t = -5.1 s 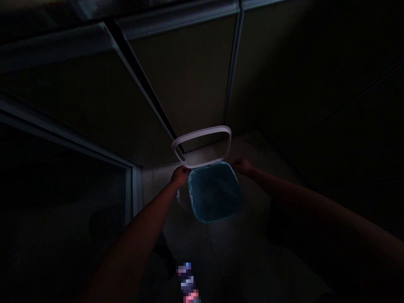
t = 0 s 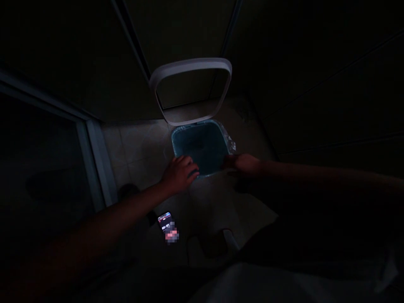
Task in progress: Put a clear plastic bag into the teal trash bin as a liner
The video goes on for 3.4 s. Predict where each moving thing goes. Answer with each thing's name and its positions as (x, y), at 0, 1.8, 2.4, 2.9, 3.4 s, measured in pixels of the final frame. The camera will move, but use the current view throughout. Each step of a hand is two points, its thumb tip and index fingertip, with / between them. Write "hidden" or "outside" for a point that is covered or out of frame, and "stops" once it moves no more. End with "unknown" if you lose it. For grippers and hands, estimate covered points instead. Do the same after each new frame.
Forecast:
clear plastic bag: (202, 149) (198, 145) (205, 158) stops
white hinged bin rim: (191, 91) (191, 91) (195, 99) (207, 135) (202, 150)
left hand: (196, 172)/(196, 170) (178, 148)/(178, 145) (165, 108)/(162, 97) (159, 134)/(170, 136) (185, 168)/(177, 140)

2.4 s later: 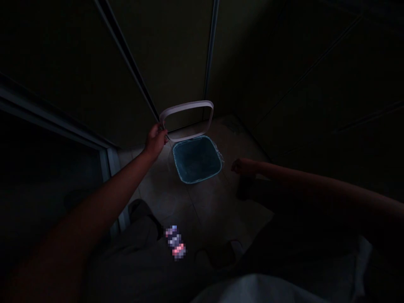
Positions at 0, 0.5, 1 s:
white hinged bin rim: (187, 121) (196, 144) (197, 159)
left hand: (167, 130)/(165, 123) (163, 147)/(171, 148) (185, 175)/(177, 154)
right hand: (236, 171)/(232, 171) (245, 177)/(243, 175) (229, 166)/(226, 162)

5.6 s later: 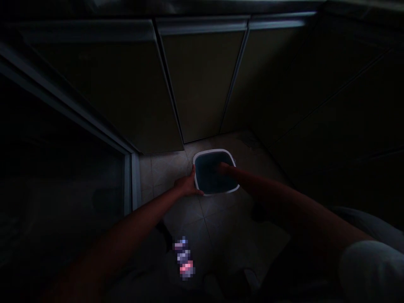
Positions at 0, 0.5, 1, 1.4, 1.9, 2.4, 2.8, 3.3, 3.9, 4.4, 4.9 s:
clear plastic bag: hidden (217, 173) (217, 173) (217, 173) (217, 173) (217, 173) (217, 173) (217, 173) (217, 173) (216, 174) (227, 182)
white hinged bin rim: (215, 172) (220, 175) (220, 175) (220, 175) (220, 175) (219, 172) (217, 146) (213, 133) stops
left hand: (204, 194)/(196, 169) (205, 193)/(199, 197) (238, 212)/(164, 122) (200, 153)/(178, 117) (207, 163)/(207, 160) (201, 214)/(201, 216) (194, 216)/(201, 192) (189, 214)/(194, 197) (189, 180)/(187, 183) (185, 173)/(183, 179) (175, 159)/(176, 165)

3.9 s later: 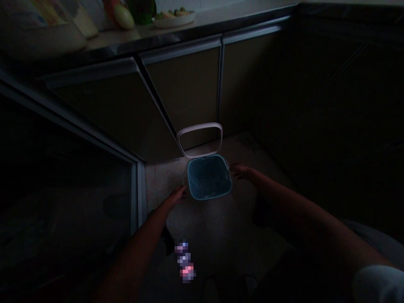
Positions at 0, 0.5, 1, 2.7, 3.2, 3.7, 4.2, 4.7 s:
clear plastic bag: (209, 177) (208, 178) (206, 187) (218, 233) (218, 221) (216, 213) (212, 212) (212, 212)
white hinged bin rim: (200, 141) (200, 141) (200, 141) (200, 141) (200, 141) (200, 141) (201, 145) (208, 179)
left hand: (186, 185)/(185, 187) (181, 179)/(179, 184) (163, 168)/(164, 172) (182, 195)/(183, 193) (185, 193)/(185, 191) (184, 188)/(182, 186) (183, 187)/(182, 186) (188, 190)/(188, 191)
right hand: (228, 167)/(229, 167) (234, 165)/(233, 168) (237, 150)/(236, 157) (256, 202)/(260, 202) (247, 187)/(254, 191) (245, 170)/(246, 167) (225, 141)/(223, 134) (243, 197)/(239, 194)

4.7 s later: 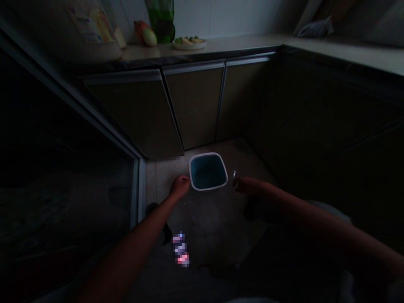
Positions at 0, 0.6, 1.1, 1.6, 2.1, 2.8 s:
left hand: (190, 181)/(190, 181) (192, 162)/(189, 177) (170, 131)/(179, 151) (171, 132)/(177, 149) (186, 183)/(188, 180) (187, 184)/(183, 188)
right hand: (237, 189)/(233, 187) (230, 160)/(236, 171) (245, 126)/(243, 144) (237, 133)/(242, 145) (220, 184)/(220, 186) (217, 183)/(218, 187)

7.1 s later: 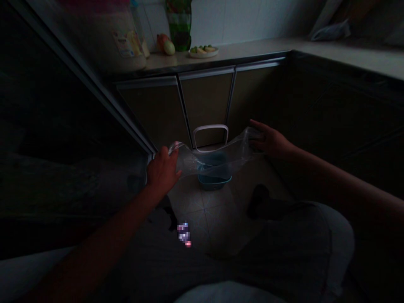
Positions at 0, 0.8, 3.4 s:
clear plastic bag: (215, 157) (223, 168) (207, 168)
left hand: (180, 169)/(177, 145) (196, 179)/(189, 152) (189, 160)/(188, 158)
right hand: (250, 143)/(250, 121) (266, 161)/(266, 146) (230, 160)/(226, 159)

